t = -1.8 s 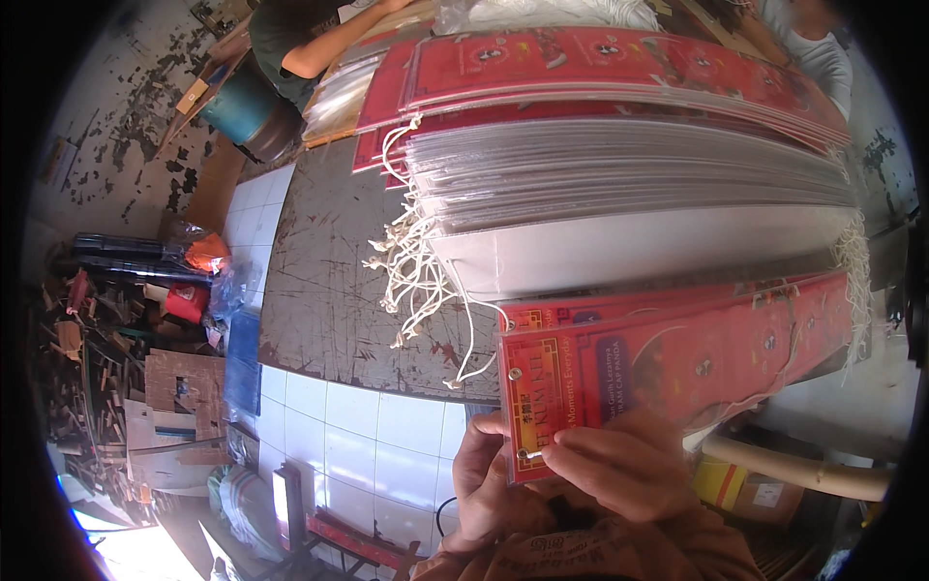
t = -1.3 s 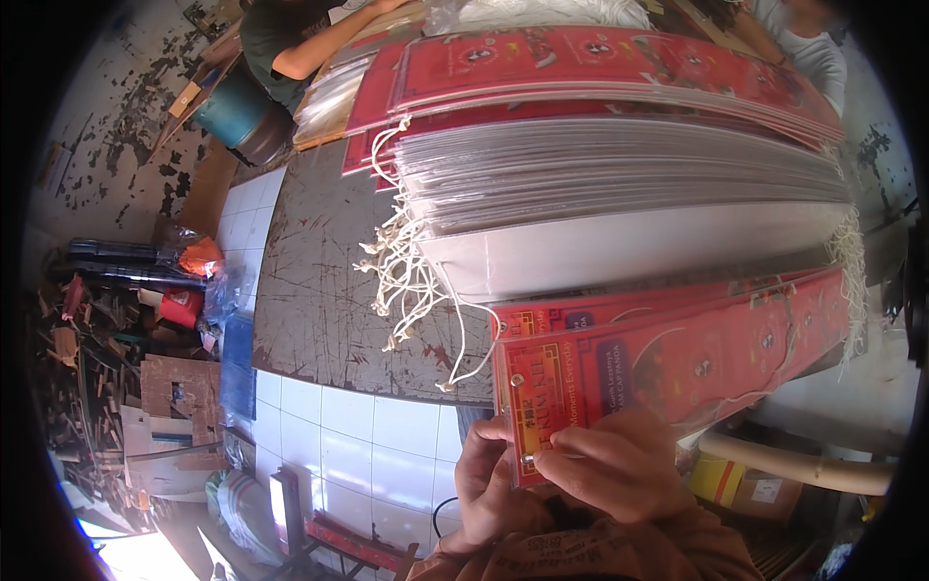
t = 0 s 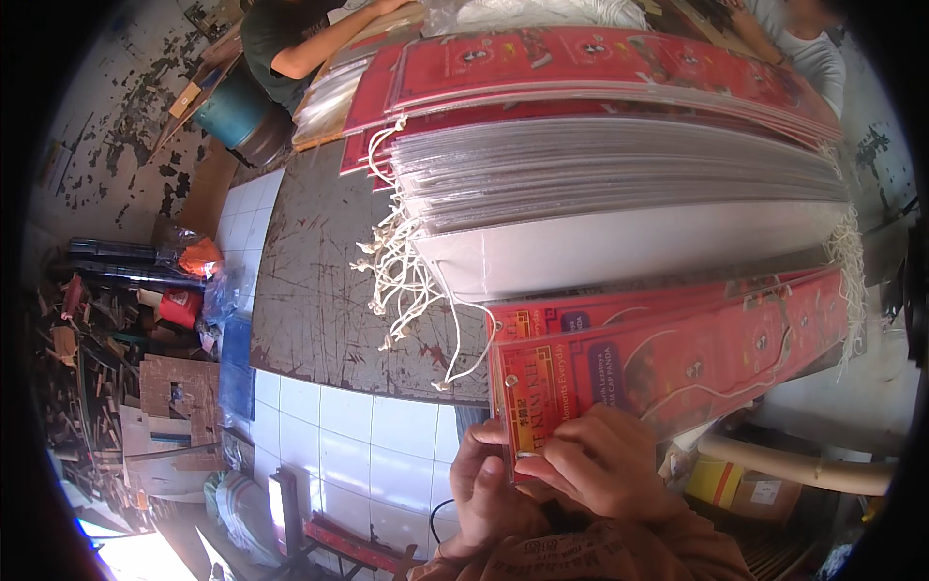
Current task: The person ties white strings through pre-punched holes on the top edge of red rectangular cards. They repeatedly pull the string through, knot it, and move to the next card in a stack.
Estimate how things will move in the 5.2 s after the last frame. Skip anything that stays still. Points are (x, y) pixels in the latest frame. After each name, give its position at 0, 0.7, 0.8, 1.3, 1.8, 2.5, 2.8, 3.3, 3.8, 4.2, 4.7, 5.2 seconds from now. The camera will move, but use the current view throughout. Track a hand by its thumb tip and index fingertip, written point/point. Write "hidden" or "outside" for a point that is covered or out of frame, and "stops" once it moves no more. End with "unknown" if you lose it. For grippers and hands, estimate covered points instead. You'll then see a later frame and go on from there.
long red card with white back: (692, 370) (687, 370) (692, 370) (689, 370) (695, 380) (709, 377) (699, 380) (696, 381) (697, 383) (700, 376) (699, 389) (700, 388)
white string: (685, 389) (678, 382) (683, 383) (681, 384) (659, 411) (650, 439) (639, 432) (645, 461) (663, 449) (611, 484) (593, 499) (586, 507)
left hand: (498, 456)/(502, 440) (504, 451)/(504, 432) (485, 454)/(500, 432) (502, 449)/(511, 442) (480, 475)/(490, 472) (431, 462)/(477, 403) (516, 427)/(510, 392) (509, 425)/(506, 393) (509, 423)/(511, 394) (496, 414)/(511, 402) (502, 415)/(516, 398) (503, 412)/(515, 400)
right hand: (524, 468)/(558, 455) (547, 468)/(535, 439) (545, 466)/(537, 439) (527, 472)/(539, 442) (547, 482)/(530, 454) (564, 493)/(565, 479) (556, 490)/(565, 470) (799, 409)/(762, 439) (832, 350)/(817, 373) (651, 419)/(657, 407) (579, 428)/(572, 392) (569, 434)/(561, 402)

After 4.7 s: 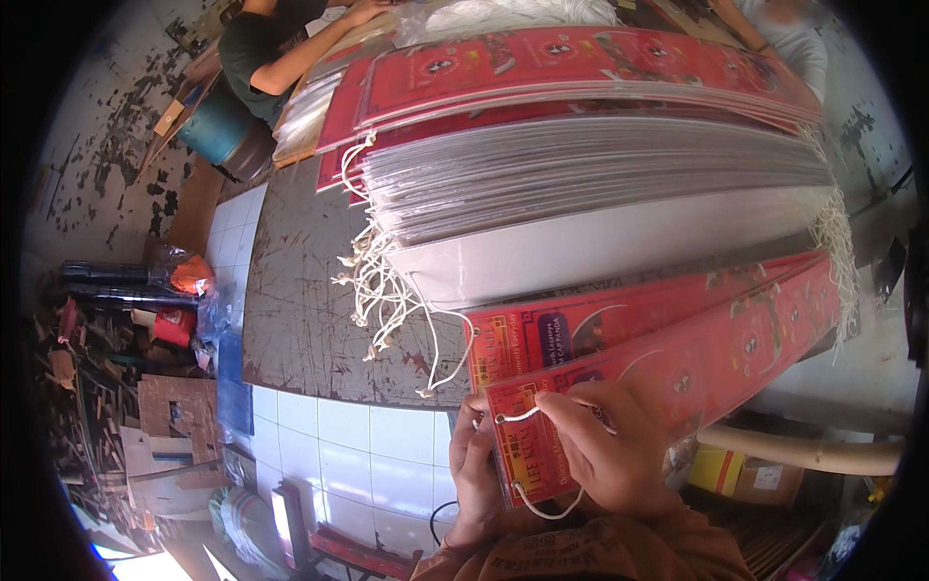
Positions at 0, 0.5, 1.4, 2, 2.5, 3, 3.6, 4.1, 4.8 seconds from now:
long red card with white back: (682, 383) (683, 384) (680, 389) (680, 355) stops
white string: (578, 498) (571, 506) (546, 442) (507, 387) (504, 398) (503, 393) (504, 396) (502, 422) (508, 394)
left hand: (486, 419)/(499, 401) (486, 415)/(498, 403) (438, 406)/(451, 400) (446, 481)/(453, 469) (489, 508)/(509, 467) (490, 534)/(564, 457) (503, 574)/(549, 462) (479, 489)/(532, 475) (502, 452)/(500, 435)
right hand: (561, 428)/(549, 394) (550, 435)/(538, 404) (554, 496)/(552, 428) (559, 474)/(556, 399) (546, 488)/(539, 475) (525, 496)/(535, 482) (531, 500)/(536, 485) (529, 518)/(508, 518) (506, 460)/(514, 446)

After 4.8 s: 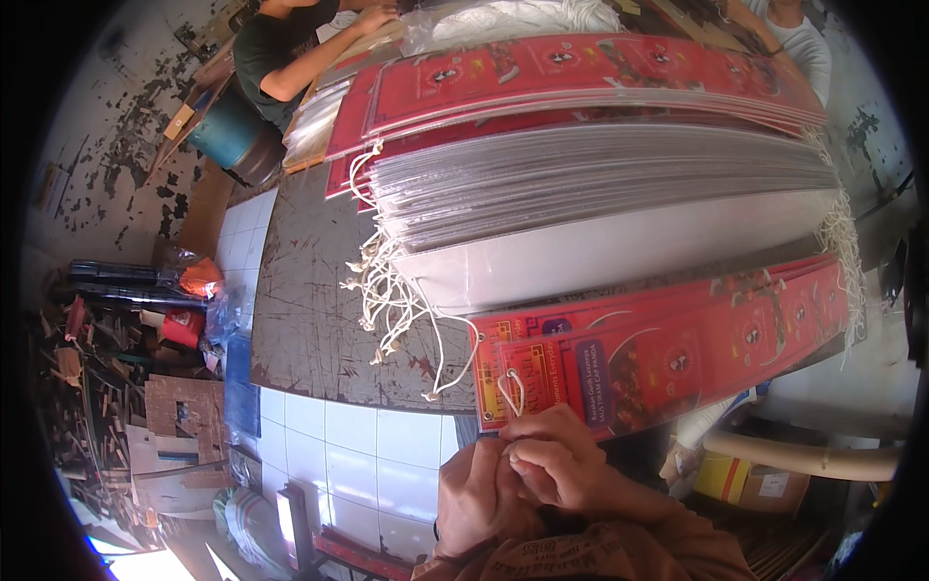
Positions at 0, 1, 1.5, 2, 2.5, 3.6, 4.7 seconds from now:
long red card with white back: (678, 363) (678, 363) (678, 363) (678, 363) (678, 363) (622, 269) (642, 250)
white string: (512, 399) (512, 400) (513, 403) (513, 405) (514, 403) (418, 330) hidden
long red card with white back: hidden hidden hidden hidden hidden (648, 350) (706, 327)
left hand: (505, 457)/(503, 440) (504, 440)/(495, 427) (513, 438)/(498, 425) (486, 436)/(472, 432) (523, 446)/(497, 427) (445, 413)/(373, 365) (482, 406)/(453, 385)
right hand: (509, 464)/(516, 450) (517, 449)/(514, 425) (527, 454)/(526, 435) (526, 443)/(521, 423) (528, 451)/(521, 418) (642, 269)/(637, 254) (848, 354)/(882, 365)

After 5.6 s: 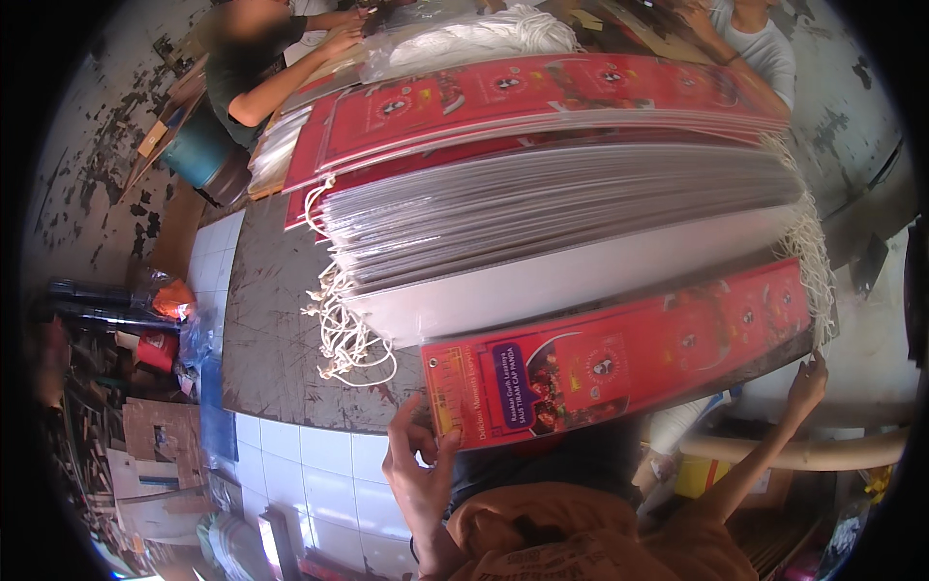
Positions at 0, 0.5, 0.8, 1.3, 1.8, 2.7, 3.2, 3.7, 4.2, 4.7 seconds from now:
long red card with white back: (639, 353) (632, 360) (623, 391) (619, 400) (625, 399) (628, 396) (613, 404) stops
white string: (817, 346) (815, 333) (774, 315) (491, 473) (475, 485) (474, 487) (475, 501) (488, 503) stops
left hand: (451, 431)/(418, 402) (457, 436)/(422, 410) (457, 470)/(423, 438) (448, 478)/(459, 472) (469, 481)/(483, 472) (467, 483)/(482, 472) (466, 511)/(452, 491) (491, 504)/(474, 495) stops
right hand: (805, 366)/(817, 350) (811, 349)/(811, 336) (782, 336)/(778, 322) (518, 487)/(502, 467) (496, 506)/(490, 488) (497, 500)/(493, 490) (489, 511)/(488, 499) (494, 511)/(496, 499) (491, 507)/(504, 495) (499, 516)/(490, 501)

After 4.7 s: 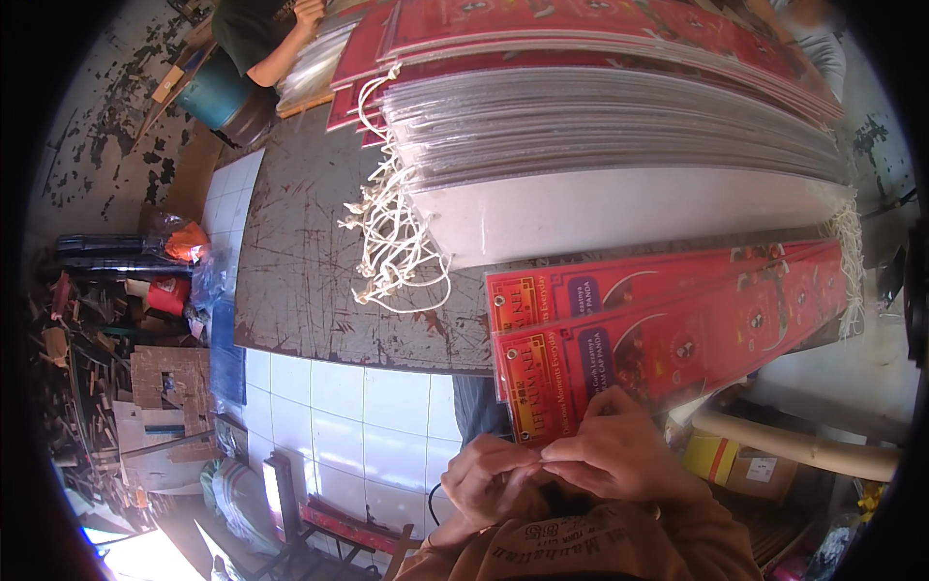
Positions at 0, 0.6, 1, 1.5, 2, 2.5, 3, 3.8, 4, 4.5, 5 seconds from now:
long red card with white back: (685, 349) (683, 349) (684, 349) (682, 349) (682, 350) (685, 349) (680, 348) (691, 366) (691, 379) (690, 381) (689, 387)
white string: (541, 462) (533, 435) (531, 435) (545, 429) (565, 433) (585, 436) (605, 439) (585, 509) (585, 497) (577, 494) (576, 501)
left hand: (541, 457)/(524, 452) (505, 435)/(511, 427) (509, 436)/(523, 422) (512, 437)/(527, 425) (514, 435)/(526, 422) (521, 421)/(524, 412) (463, 389)/(465, 387) (515, 446)/(535, 426) (517, 428)/(523, 402) (514, 433)/(524, 407) (503, 418)/(515, 411)
right hand: (554, 471)/(549, 453) (555, 453)/(553, 434) (545, 454)/(550, 432) (543, 453)/(542, 437) (536, 449)/(538, 442) (531, 452)/(546, 439) (740, 444)/(714, 431) (595, 418)/(599, 397) (558, 424)/(564, 407) (543, 421)/(548, 405) (515, 444)/(537, 415)

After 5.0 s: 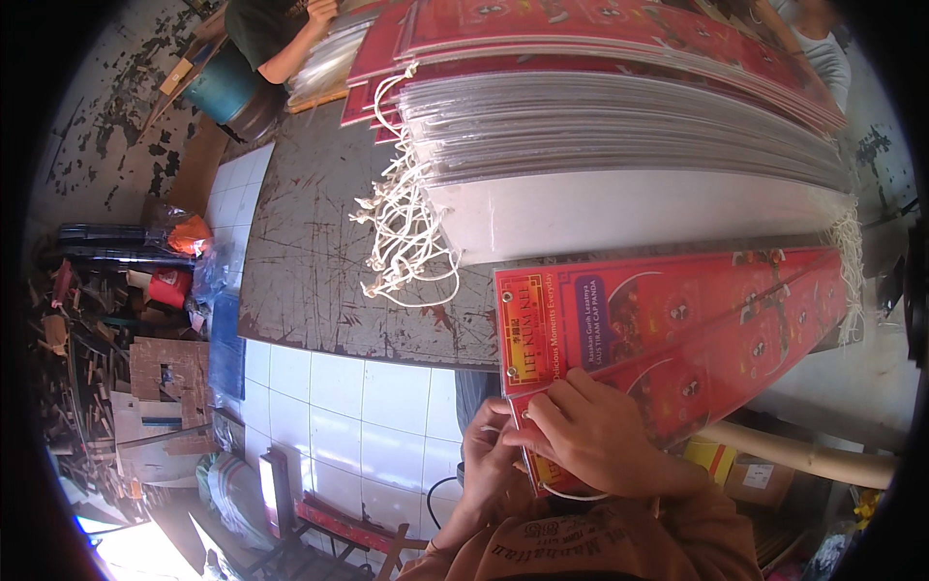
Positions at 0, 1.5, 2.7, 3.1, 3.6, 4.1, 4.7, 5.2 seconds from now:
long red card with white back: (690, 388) (675, 332) stops
white string: (578, 497) (523, 382) (503, 366) (506, 393) (465, 373) (488, 366) (493, 365) (490, 358)
left hand: (506, 415)/(518, 408) (549, 446)/(536, 429) (452, 525)/(542, 413) (469, 488)/(518, 459) (442, 432)/(467, 434) (480, 427)/(480, 423) (502, 409)/(498, 408) (495, 407)/(495, 398)
right hand: (519, 439)/(541, 411) (638, 458)/(721, 449) (508, 466)/(510, 447) (534, 488)/(520, 481) (501, 469)/(506, 454) (498, 440)/(502, 423) (516, 406)/(517, 393) (508, 407)/(508, 385)

